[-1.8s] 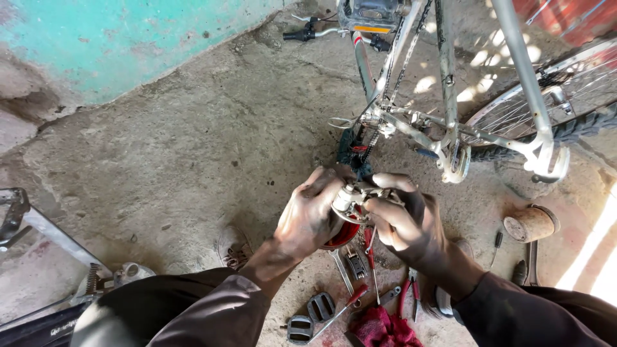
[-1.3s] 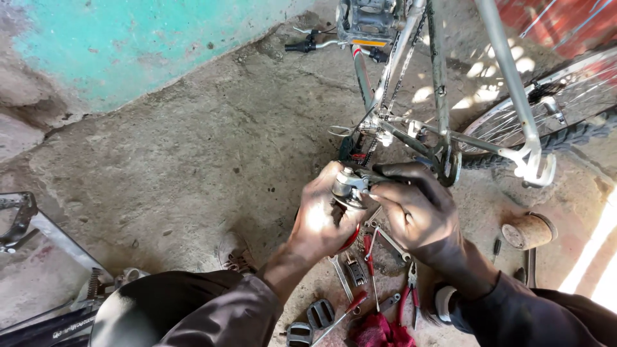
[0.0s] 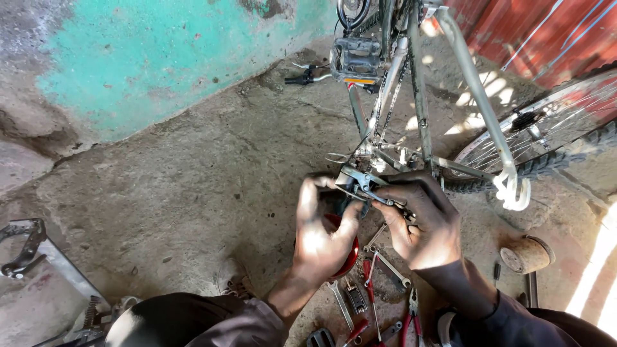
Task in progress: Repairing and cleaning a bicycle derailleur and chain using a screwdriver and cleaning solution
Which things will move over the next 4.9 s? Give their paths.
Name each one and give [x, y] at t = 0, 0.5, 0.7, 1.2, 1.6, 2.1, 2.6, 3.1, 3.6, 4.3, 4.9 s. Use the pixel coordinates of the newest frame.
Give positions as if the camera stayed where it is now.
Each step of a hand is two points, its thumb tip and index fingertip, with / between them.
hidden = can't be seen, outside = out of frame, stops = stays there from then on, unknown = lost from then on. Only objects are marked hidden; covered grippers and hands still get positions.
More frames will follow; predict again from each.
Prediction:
silver bicycle derailleur: [364, 186] [359, 185] [359, 188] [373, 204] [373, 202] [375, 205] [371, 204] [367, 208] [362, 206] [348, 232] [345, 219]
small dark greasy rag: [332, 200] [325, 210] [325, 208] [348, 209] [345, 207] [348, 211] [345, 214] [333, 211] [322, 218] [309, 232] [321, 222]
left hand: [351, 203]/[339, 187] [345, 198]/[344, 203] [343, 199]/[344, 207] [367, 223]/[358, 213] [360, 220]/[359, 207] [365, 224]/[357, 217] [356, 222]/[350, 227] [327, 193]/[341, 208] [339, 210]/[345, 209] [336, 240]/[316, 253] [343, 217]/[335, 243]
right hand: [378, 199]/[378, 193] [377, 197]/[374, 191] [375, 207]/[384, 179] [372, 216]/[371, 181] [369, 216]/[373, 194] [371, 211]/[374, 191] [359, 212]/[369, 211] [356, 224]/[367, 189] [352, 221]/[348, 205] [345, 264]/[343, 232] [329, 232]/[326, 223]

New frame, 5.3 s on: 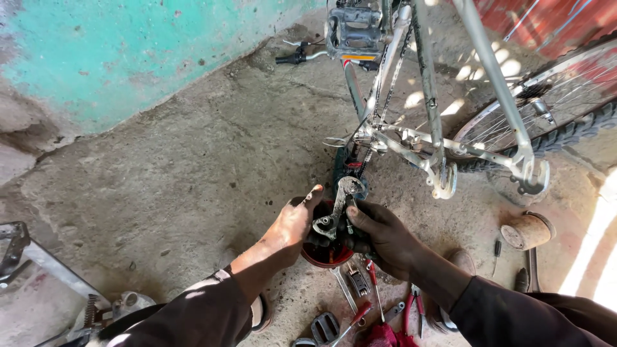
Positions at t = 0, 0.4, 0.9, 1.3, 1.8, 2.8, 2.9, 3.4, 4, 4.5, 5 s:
silver bicycle derailleur: [339, 210] [352, 196] [348, 216] [336, 228] [347, 219] [356, 202] [359, 205] [357, 202] [340, 224] [351, 218] [346, 214]
small dark greasy rag: [304, 202] [312, 192] [347, 176] [342, 184] [320, 180] [316, 177] [302, 176] [318, 207] [305, 205] [307, 219] [305, 219]
left hand: [329, 189]/[334, 216] [343, 190]/[343, 196] [344, 216]/[343, 205] [351, 228]/[347, 214] [331, 201]/[336, 198] [323, 210]/[330, 213] [317, 201]/[327, 211] [337, 192]/[334, 205] [331, 261]/[338, 216] [301, 220]/[296, 208] [334, 204]/[303, 223]
right hand: [343, 206]/[338, 205] [351, 202]/[348, 193] [366, 219]/[352, 188] [360, 224]/[338, 200] [380, 206]/[350, 190] [372, 209]/[358, 180] [376, 212]/[369, 181] [368, 213]/[368, 182] [367, 223]/[347, 203] [373, 232]/[354, 219] [352, 224]/[347, 224]

